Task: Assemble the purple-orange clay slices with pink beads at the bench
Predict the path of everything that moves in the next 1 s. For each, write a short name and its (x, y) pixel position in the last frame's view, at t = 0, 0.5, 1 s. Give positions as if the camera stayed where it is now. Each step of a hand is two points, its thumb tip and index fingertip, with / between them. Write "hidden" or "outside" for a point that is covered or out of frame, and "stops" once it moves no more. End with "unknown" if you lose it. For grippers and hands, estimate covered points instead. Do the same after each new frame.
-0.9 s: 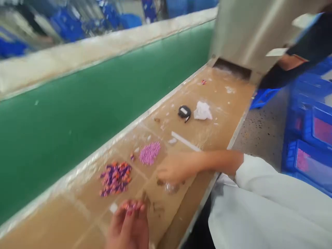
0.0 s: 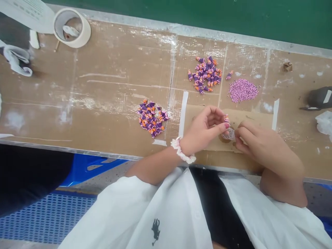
small purple-orange clay piece: (226, 120) (231, 128) (235, 133)
left hand: (236, 126)/(222, 118) (238, 129)/(231, 125) (240, 131)/(231, 130)
right hand: (238, 136)/(241, 142) (244, 134)/(247, 140) (238, 135)/(240, 139)

